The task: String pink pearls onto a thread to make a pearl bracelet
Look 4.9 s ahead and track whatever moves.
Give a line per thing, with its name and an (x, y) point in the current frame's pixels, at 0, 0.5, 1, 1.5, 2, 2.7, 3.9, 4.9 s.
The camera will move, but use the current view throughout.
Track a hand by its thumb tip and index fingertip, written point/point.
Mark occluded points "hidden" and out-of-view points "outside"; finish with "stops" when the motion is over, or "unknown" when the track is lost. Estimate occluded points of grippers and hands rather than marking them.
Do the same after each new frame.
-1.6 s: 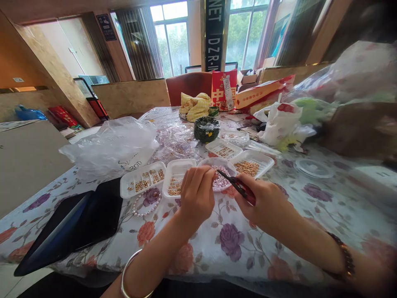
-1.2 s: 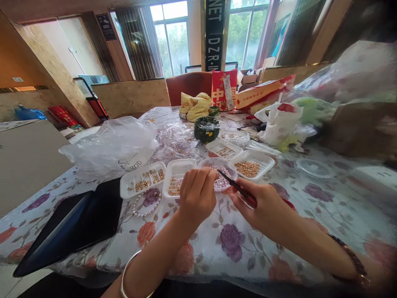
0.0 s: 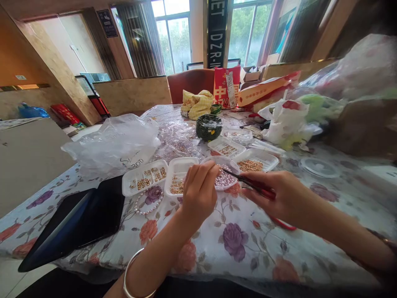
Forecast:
red-handled pliers: (249, 182) (250, 183) (248, 183) (249, 184) (248, 185) (246, 185) (246, 188) (249, 190)
left hand: (212, 175)/(224, 171) (214, 173)/(224, 175) (217, 174)/(226, 176) (217, 175)/(228, 178) (218, 176)/(226, 180) (219, 175)/(226, 179) (217, 176)/(226, 179) (216, 178)/(230, 183)
right hand: (242, 191)/(236, 183) (241, 191)/(234, 181) (241, 191)/(233, 180) (241, 189)/(238, 189) (241, 188)/(237, 188) (240, 192)/(236, 195) (241, 194)/(234, 196) (239, 197)/(235, 202)

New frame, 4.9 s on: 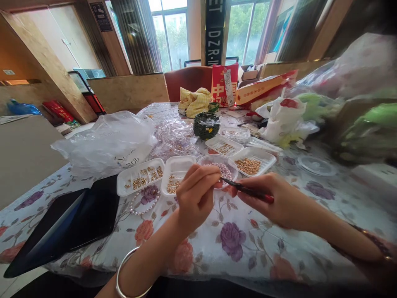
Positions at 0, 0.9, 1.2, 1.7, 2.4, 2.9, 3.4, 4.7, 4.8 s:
red-handled pliers: (247, 190) (254, 182) (253, 180) (251, 182) (246, 183) (244, 183) (253, 179) (251, 183) (250, 183)
left hand: (214, 177)/(227, 183) (222, 174)/(229, 172) (221, 172)/(229, 168) (219, 172)/(225, 172) (215, 174)/(222, 175) (216, 172)/(221, 174) (212, 167)/(221, 168) (211, 170)/(222, 174) (211, 170)/(221, 175)
right hand: (237, 196)/(233, 202) (244, 189)/(238, 185) (245, 186)/(240, 180) (240, 188)/(237, 187) (241, 188)/(236, 186) (242, 188)/(235, 178) (245, 189)/(242, 185) (242, 189)/(242, 193) (242, 190)/(242, 193)

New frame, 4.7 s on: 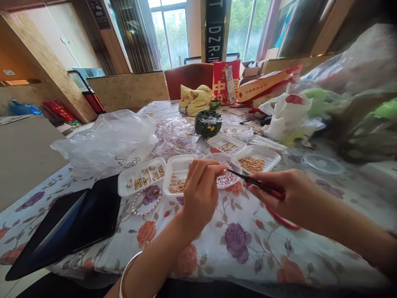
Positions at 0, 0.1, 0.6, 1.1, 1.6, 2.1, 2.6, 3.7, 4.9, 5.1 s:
red-handled pliers: (257, 183) (256, 183) (250, 186) (244, 189) (255, 178) (254, 180) (253, 181) (250, 183) (240, 177) (239, 176)
left hand: (216, 170)/(227, 174) (216, 170)/(227, 175) (215, 170)/(220, 179) (215, 170)/(217, 182) (212, 164)/(223, 167) (214, 167)/(228, 169) (214, 168)/(229, 169) (216, 165)/(226, 170) (214, 164)/(213, 174) (213, 164)/(214, 173)
right hand: (248, 189)/(247, 193) (247, 190)/(247, 193) (248, 196)/(243, 196) (241, 197)/(236, 196) (246, 188)/(249, 190) (244, 192)/(246, 191) (245, 191)/(246, 192) (244, 188)/(242, 194) (245, 187)/(237, 182) (247, 185)/(240, 177)

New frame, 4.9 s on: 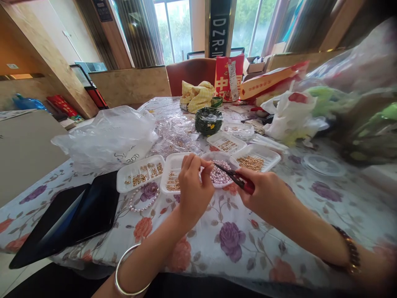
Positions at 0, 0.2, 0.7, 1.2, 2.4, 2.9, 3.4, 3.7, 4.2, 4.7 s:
red-handled pliers: (237, 177) (236, 176) (235, 179) (231, 184) (247, 174) (247, 175) (247, 176) (246, 177) (245, 176) (241, 176)
left hand: (211, 163)/(209, 174) (210, 164)/(210, 173) (209, 164)/(209, 174) (209, 165)/(209, 175) (215, 166)/(216, 165) (215, 169)/(220, 167) (214, 167)/(218, 169) (213, 167)/(218, 168) (213, 167)/(217, 169) (210, 166)/(212, 171)
right hand: (241, 187)/(234, 182) (244, 185)/(237, 177) (240, 189)/(235, 182) (232, 193)/(231, 192) (240, 183)/(237, 173) unknown

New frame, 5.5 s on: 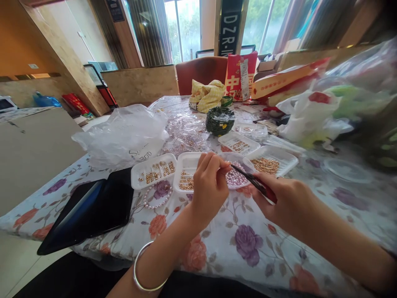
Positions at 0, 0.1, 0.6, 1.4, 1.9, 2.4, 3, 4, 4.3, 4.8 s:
red-handled pliers: (255, 181) (257, 180) (263, 181) (263, 179) (254, 179) (253, 183) (256, 187) (256, 184) (253, 184) (252, 184)
left hand: (227, 164)/(229, 173) (226, 163)/(229, 172) (228, 164)/(235, 168) (230, 166)/(234, 171) (224, 166)/(227, 173) stops
right hand: (253, 190)/(250, 182) (251, 189)/(249, 183) (254, 190)/(250, 182) (256, 186)/(253, 184) (254, 186)/(253, 173) (251, 188)/(248, 178) (248, 196)/(249, 201) (255, 191)/(250, 180) (252, 191)/(250, 180) (254, 191)/(252, 177)

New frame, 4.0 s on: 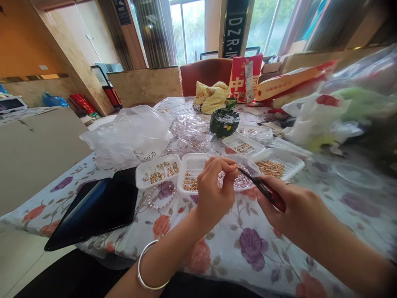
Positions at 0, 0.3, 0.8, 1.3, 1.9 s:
left hand: (237, 169)/(235, 177) (231, 169)/(237, 178) (230, 169)/(234, 177) (227, 164)/(233, 166) (225, 166)/(235, 166)
right hand: (260, 194)/(255, 183) (257, 193)/(256, 182) (260, 194)/(258, 180) (252, 196)/(256, 201) (254, 198)/(248, 193)

